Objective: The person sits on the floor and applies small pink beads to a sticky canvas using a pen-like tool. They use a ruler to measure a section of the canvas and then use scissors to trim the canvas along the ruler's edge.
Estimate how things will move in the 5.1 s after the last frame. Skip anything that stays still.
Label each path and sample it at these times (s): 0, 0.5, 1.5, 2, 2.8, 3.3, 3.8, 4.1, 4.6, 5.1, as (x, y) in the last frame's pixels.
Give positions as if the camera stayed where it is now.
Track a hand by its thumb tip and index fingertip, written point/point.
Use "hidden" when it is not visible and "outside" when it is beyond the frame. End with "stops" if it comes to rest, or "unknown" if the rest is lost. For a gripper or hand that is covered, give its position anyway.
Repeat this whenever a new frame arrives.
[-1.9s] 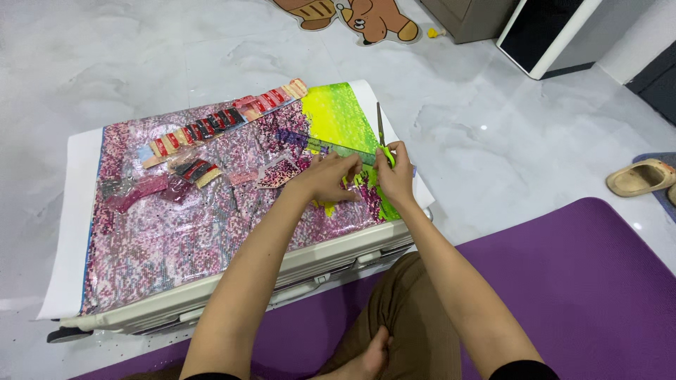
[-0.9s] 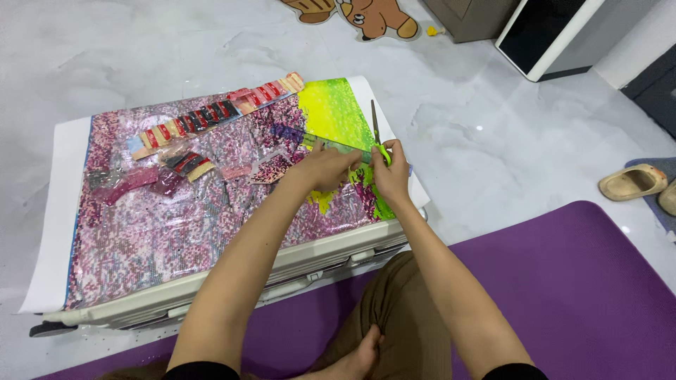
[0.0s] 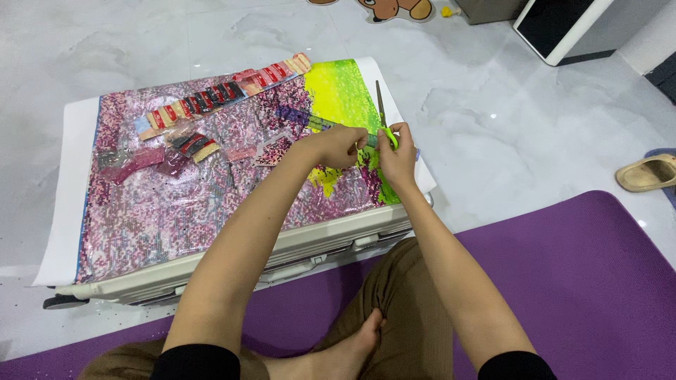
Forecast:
green-handled scissors: (384, 122) (381, 123) (409, 120) (406, 169) (397, 165) (382, 167) (382, 167) (382, 166) (381, 164) (385, 150)
left hand: (351, 155)/(358, 152) (354, 164)/(360, 150) (347, 171)/(352, 157) (355, 174)/(362, 155) (358, 169)/(365, 150) (359, 168)/(364, 151) (359, 169)/(363, 150) (358, 168)/(362, 149) (339, 163)/(341, 148) (328, 163)/(327, 147)
right hand: (382, 132)/(384, 135) (380, 131)/(383, 135) (413, 145)/(407, 114) (425, 177)/(405, 162) (416, 171)/(397, 160) (403, 169)/(382, 161) (400, 168)/(379, 163) (400, 167)/(381, 163) (401, 166)/(383, 161) (407, 157)/(389, 145)

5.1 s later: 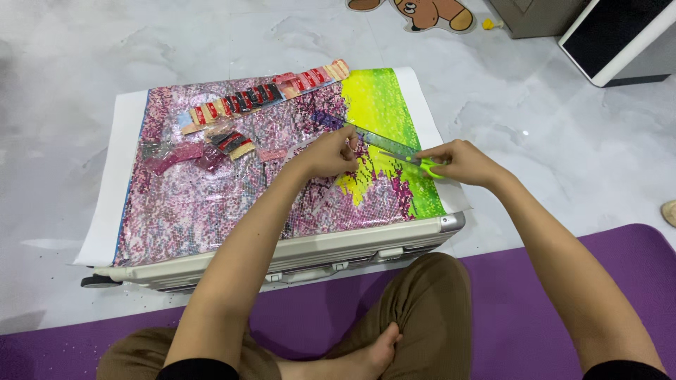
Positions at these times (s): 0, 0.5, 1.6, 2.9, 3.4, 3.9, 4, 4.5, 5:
green-handled scissors: (414, 161) (418, 157) (397, 128) (395, 122) stops
small clear tray of pink beads: (302, 151) (302, 151) (302, 151) (324, 143) (339, 140) (345, 143) (345, 147) (337, 149) (334, 151)
translucent bead applicator pen: hidden hidden hidden (425, 124) (431, 133) (430, 129) (419, 126) (369, 111) (354, 117)
left hand: (356, 170)/(356, 153) (337, 136)/(341, 124) (371, 192)/(382, 171) (336, 164)/(324, 133) (346, 160)/(334, 131) stops
right hand: (435, 171)/(418, 157) (432, 168)/(419, 149) (415, 138)/(399, 134) (422, 119)/(419, 122) (417, 126)/(411, 130) (404, 122)/(395, 126) (395, 117)/(383, 122) (346, 112)/(339, 128) (334, 117)/(331, 129)

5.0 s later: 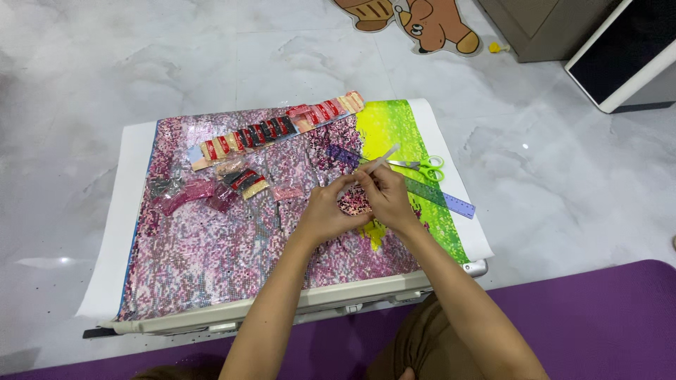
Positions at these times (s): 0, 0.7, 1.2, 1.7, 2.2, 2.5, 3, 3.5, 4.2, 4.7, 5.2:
transparent blue ruler: (408, 185) (408, 185) (408, 185) (408, 185) (408, 185) (408, 185) (408, 185) (393, 176) (425, 174) (470, 244) (492, 251)
small clear tray of pink beads: (355, 199) (358, 200) (354, 188) (353, 187) (350, 185) (349, 184) (327, 171) (321, 181) (329, 186) stops
translucent bead applicator pen: (376, 164) (386, 159) (432, 175) (422, 175) (418, 178) (415, 179) (396, 182) (379, 192) stops
left hand: (371, 215)/(360, 176) (374, 218)/(362, 177) (368, 204)/(352, 173) (367, 206)/(349, 176) (361, 202)/(344, 173) (360, 203)/(342, 172) (345, 188)/(328, 150) (335, 200)/(319, 168) (340, 209)/(328, 173) (337, 199)/(323, 161) (341, 201)/(327, 164)
right hand: (358, 167)/(353, 178) (369, 165)/(362, 180) (412, 186)/(406, 194) (403, 186)/(400, 197) (401, 189)/(399, 199) (398, 190)/(397, 199) (409, 181)/(406, 195) (395, 179)/(397, 170) (412, 174)/(398, 160) (468, 252)/(449, 235) (488, 256)/(468, 239)

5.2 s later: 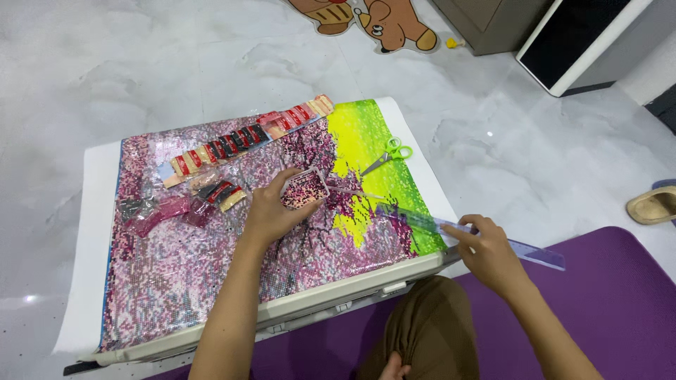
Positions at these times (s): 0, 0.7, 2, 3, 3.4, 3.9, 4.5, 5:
transparent blue ruler: (467, 235) (405, 174) (399, 176) stops
translucent bead applicator pen: (356, 193) (356, 193) (358, 140) (346, 173) (396, 162) (390, 170) (384, 175) (363, 203)
right hand: (464, 240)/(444, 227) (397, 178)/(389, 167) (354, 170)/(350, 171) (331, 188)/(326, 191) (385, 176)/(380, 185) (379, 184)/(378, 193) (375, 184)/(374, 192) (372, 201)/(373, 214)

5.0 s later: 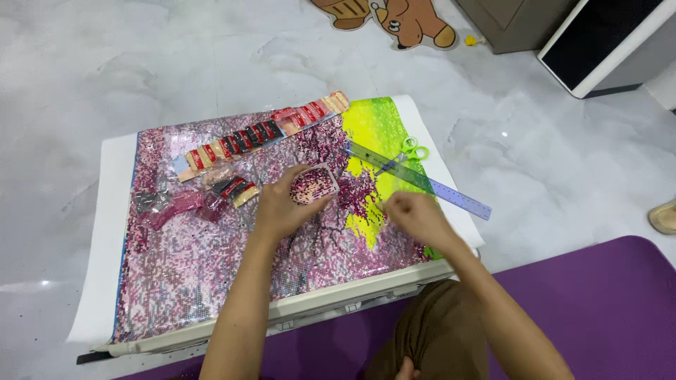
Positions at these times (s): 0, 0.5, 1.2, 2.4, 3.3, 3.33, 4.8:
transparent blue ruler: (417, 180) (415, 183) (454, 218) (418, 177) (413, 181) stops
translucent bead applicator pen: (380, 207) (353, 226) (353, 226) (353, 226) hidden hidden (355, 163)
left hand: (329, 198)/(309, 165) (331, 202)/(309, 170) (331, 203)/(310, 168) (339, 207)/(319, 171) (334, 208)/(318, 174) stops
right hand: (387, 204)/(388, 217) (394, 179)/(407, 173) (438, 217)/(421, 208) (406, 174)/(402, 166) (352, 229)/(364, 226) (353, 228)/(364, 226) (343, 162)/(344, 170)

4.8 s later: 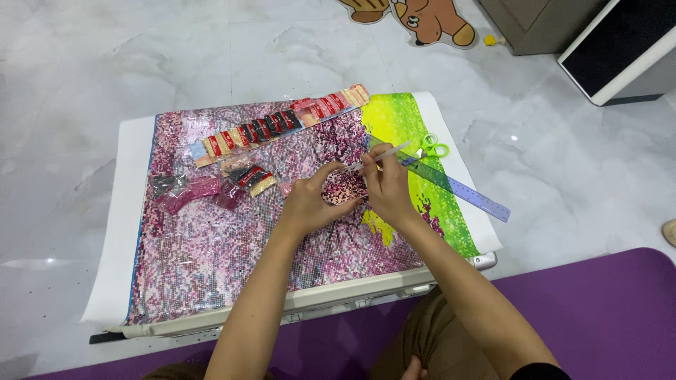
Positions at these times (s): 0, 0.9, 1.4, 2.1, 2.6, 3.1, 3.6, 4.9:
translucent bead applicator pen: (381, 156) (374, 157) (372, 158) (362, 167) (360, 170) (357, 171) (379, 150) (354, 162)
right hand: (368, 155)/(367, 163) (356, 157)/(357, 165) (357, 157)/(358, 165) (347, 168)/(342, 177) (345, 171)/(340, 177) (344, 171)/(339, 179) (371, 145)/(361, 158) (337, 167)/(333, 175)

